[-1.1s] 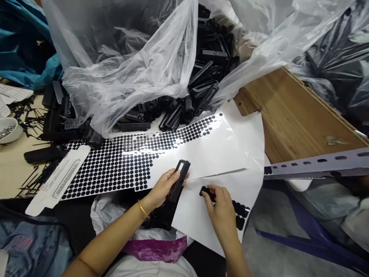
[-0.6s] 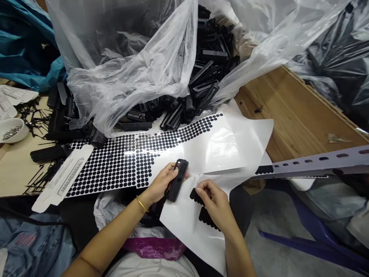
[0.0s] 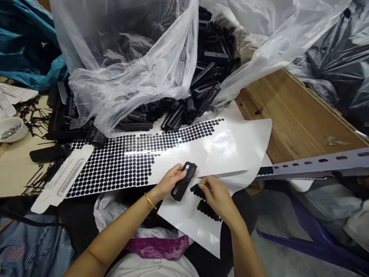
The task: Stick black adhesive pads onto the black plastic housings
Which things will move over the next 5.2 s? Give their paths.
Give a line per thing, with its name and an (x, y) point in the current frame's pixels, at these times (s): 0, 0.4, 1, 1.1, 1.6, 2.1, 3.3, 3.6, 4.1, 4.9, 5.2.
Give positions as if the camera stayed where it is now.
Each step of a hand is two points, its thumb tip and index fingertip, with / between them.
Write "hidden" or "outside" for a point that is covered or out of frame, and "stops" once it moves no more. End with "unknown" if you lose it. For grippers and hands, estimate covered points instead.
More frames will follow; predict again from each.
black plastic housing: (184, 181) (198, 174) (180, 160) (181, 160) (181, 160) (176, 182) (164, 193) (165, 192) (167, 189) hidden hidden
oblong black adhesive pad: (195, 187) (218, 176) (226, 168) (227, 169) (215, 175) (202, 181) (176, 176) (173, 178) hidden hidden hidden
white backing sheet with oblong black pads: (199, 212) (213, 209) (216, 196) (216, 197) (211, 193) stops
white sheet with round black pads: (189, 155) (189, 155) (197, 149) (197, 150) (196, 149) (190, 151) stops
left hand: (188, 169)/(187, 172) (202, 161)/(201, 163) (183, 149)/(183, 151) (184, 149)/(183, 151) (185, 149)/(183, 152) (182, 163)/(182, 163) (176, 180)/(176, 169) (175, 181)/(176, 167) (176, 174)/(175, 163) (165, 167)/(169, 156) (133, 126)/(135, 117)
right hand: (201, 182)/(202, 188) (224, 172)/(228, 178) (228, 155)/(226, 154) (229, 161)/(225, 161) (223, 164)/(226, 161) (208, 177)/(211, 176) (178, 175)/(182, 174) (178, 175)/(179, 175) (189, 176)/(193, 170) (181, 168)/(181, 169) (163, 167)/(163, 171)

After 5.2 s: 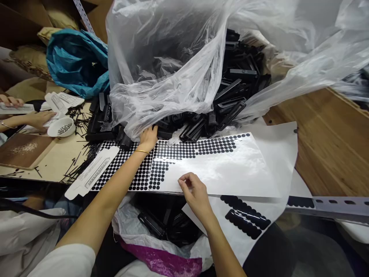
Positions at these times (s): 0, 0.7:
black plastic housing: (160, 133) (159, 146)
left hand: (155, 135)/(157, 127) (162, 152)/(156, 160)
right hand: (180, 179)/(180, 183) (173, 172)/(171, 175)

